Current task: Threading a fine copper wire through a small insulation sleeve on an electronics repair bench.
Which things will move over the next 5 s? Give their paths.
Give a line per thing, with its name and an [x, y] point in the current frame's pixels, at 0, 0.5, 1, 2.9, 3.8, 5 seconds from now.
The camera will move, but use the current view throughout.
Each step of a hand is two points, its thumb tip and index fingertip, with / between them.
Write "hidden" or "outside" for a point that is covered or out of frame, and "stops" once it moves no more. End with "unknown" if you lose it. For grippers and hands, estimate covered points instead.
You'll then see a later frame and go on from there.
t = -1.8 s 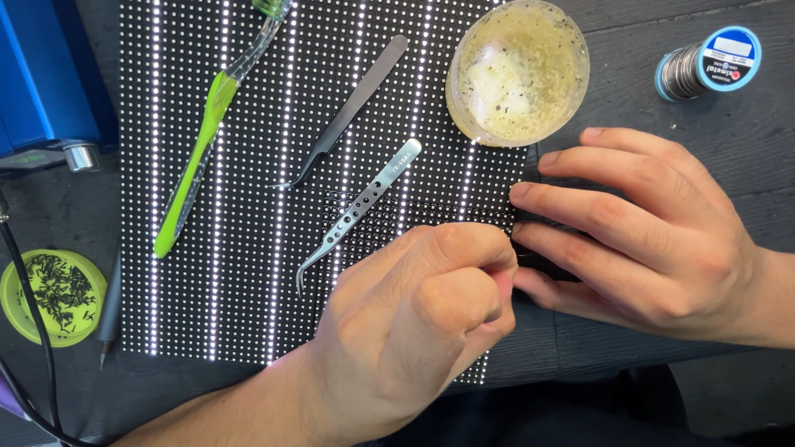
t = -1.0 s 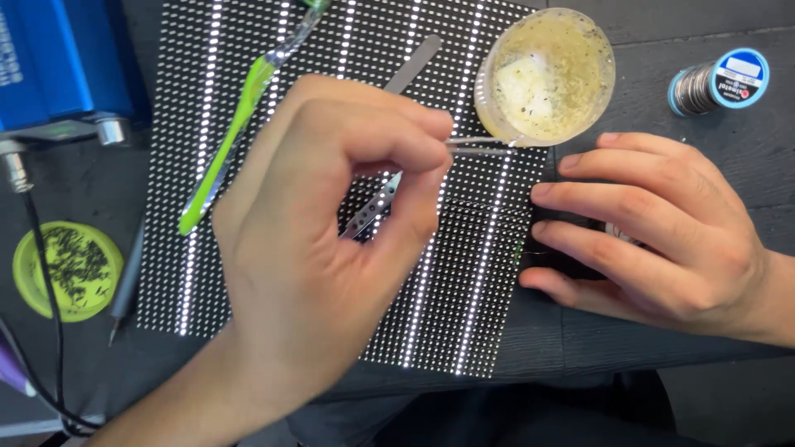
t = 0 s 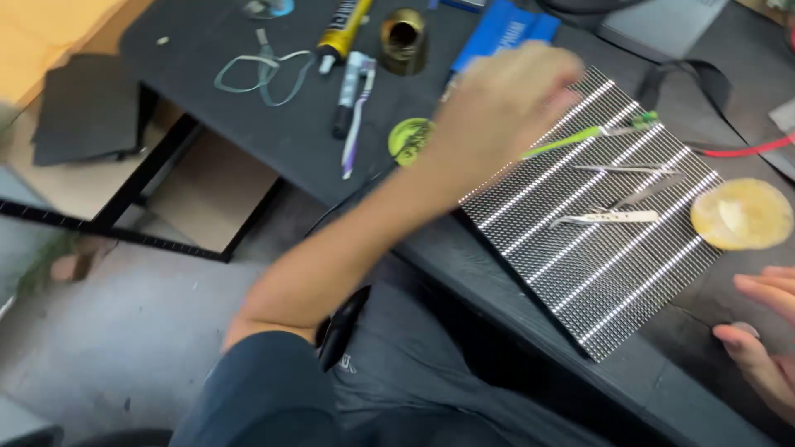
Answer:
light blue wire with white sleeved probe ends: [263, 75] [263, 75] [253, 89] outside [537, 368] [711, 279]
left hand: [573, 102]/[576, 82] [214, 66]/[248, 45] [239, 68]/[242, 66] outside outside [692, 233]/[709, 232]

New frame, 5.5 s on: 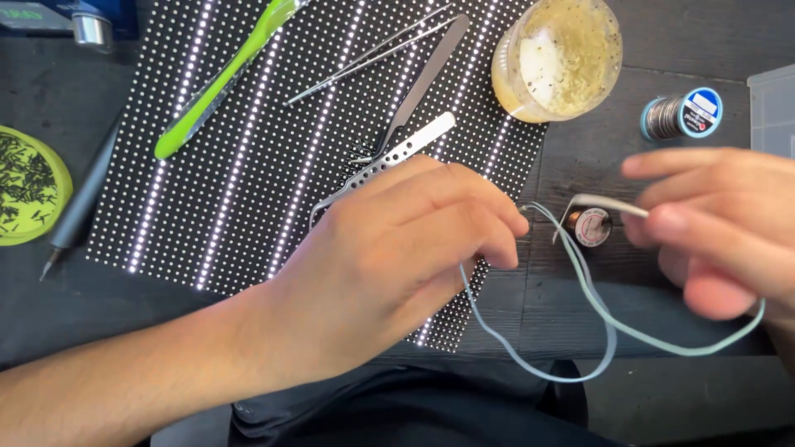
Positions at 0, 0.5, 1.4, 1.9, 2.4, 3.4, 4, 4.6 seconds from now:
light blue wire with white sleeved probe ends: [584, 279] [567, 278] [534, 265] [535, 275] [515, 259] [527, 255] stops
left hand: [467, 240]/[501, 261] [484, 250]/[537, 253] [513, 254]/[536, 228] [483, 230]/[511, 224] [485, 240]/[508, 234] [458, 257]/[493, 226] [483, 211]/[490, 222] [483, 196]/[482, 232]
right hand: [716, 297]/[654, 216] [652, 265]/[631, 186] [531, 213]/[535, 189] [579, 179]/[556, 162] [544, 187]/[546, 179] [518, 206]/[519, 191] [516, 199]/[533, 180] [521, 202]/[541, 173]

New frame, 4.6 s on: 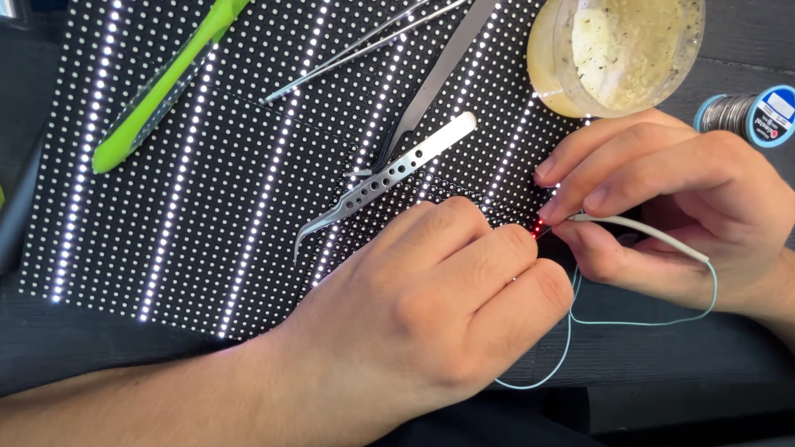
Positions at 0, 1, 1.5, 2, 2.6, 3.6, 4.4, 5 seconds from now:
right hand: [565, 235]/[597, 204] [561, 242]/[589, 210] [566, 247]/[605, 206] [572, 241]/[622, 198] [574, 254]/[610, 223] [570, 250]/[624, 228] [564, 240]/[628, 231] [561, 241]/[618, 242]

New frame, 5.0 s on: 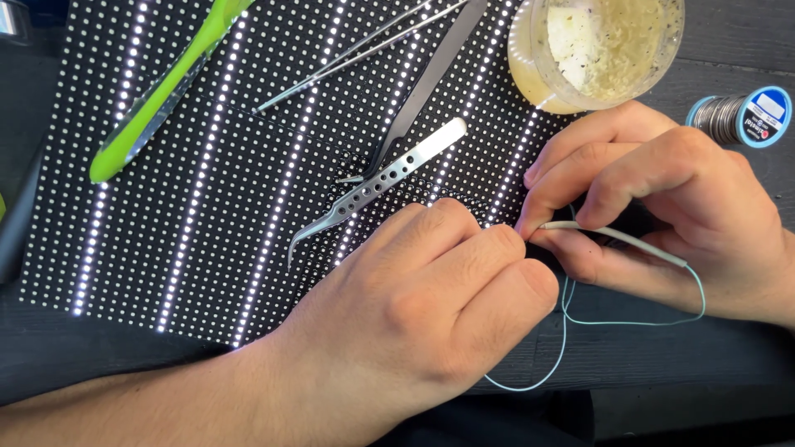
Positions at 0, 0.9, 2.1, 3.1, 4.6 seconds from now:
light blue wire with white sleeved probe ends: [566, 313] [565, 311] [573, 321] [573, 422] [567, 227]
left hand: [516, 249]/[502, 303] [517, 244]/[509, 295] [508, 254]/[502, 307] [470, 309]/[508, 340] [494, 209]/[525, 211]
right hand: [550, 244]/[605, 245] [549, 238]/[598, 228] [567, 233]/[619, 212] [586, 316]/[665, 340] [515, 344]/[490, 364]

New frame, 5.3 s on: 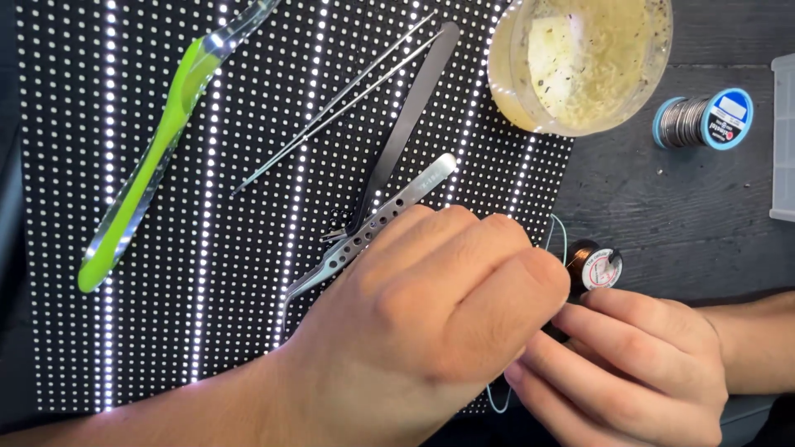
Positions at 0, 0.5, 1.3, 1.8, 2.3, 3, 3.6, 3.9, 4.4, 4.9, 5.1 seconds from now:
light blue wire with white sleeved probe ends: [563, 242] [570, 238] [577, 237] [580, 236] [584, 235] [587, 235] [587, 236] [588, 236] [584, 234] [584, 237] [581, 241]
left hand: [518, 269]/[518, 310] [515, 249]/[526, 299] [520, 251]/[535, 293] [530, 254]/[532, 303] [532, 261]/[538, 308] [533, 261]/[534, 307] [524, 256]/[526, 311] [523, 258]/[530, 315] [522, 255]/[532, 311] [521, 255]/[522, 315] [555, 263]/[519, 318]
right hand: [543, 361]/[513, 365] [539, 348]/[509, 354] [524, 340]/[535, 332] [531, 349]/[536, 340] [529, 349]/[539, 334] [526, 343]/[543, 330] [525, 344]/[545, 327] [525, 347]/[547, 329] [525, 341]/[532, 338] [531, 349]/[536, 341] [605, 367]/[570, 333]

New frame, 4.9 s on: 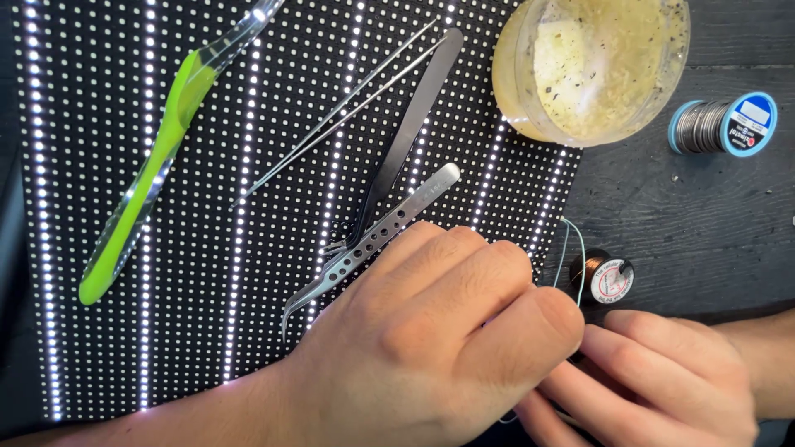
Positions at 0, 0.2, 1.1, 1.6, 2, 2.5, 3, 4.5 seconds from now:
light blue wire with white sleeved probe ends: [584, 261] [582, 263] [613, 375] [610, 367] [621, 365] [626, 391] [573, 424] [566, 378]
left hand: [514, 285]/[515, 346] [550, 295]/[512, 349] [548, 286]/[528, 354] [562, 294]/[544, 347] [552, 288]/[536, 351] [532, 334]/[540, 356] [472, 367]/[511, 380] [505, 358]/[496, 366]
right hand: [530, 369]/[535, 361] [607, 389]/[572, 352] [611, 294]/[611, 261] [580, 308]/[570, 271] [572, 297]/[563, 258] [576, 305]/[570, 266] [564, 324]/[568, 290] [539, 327]/[525, 306]

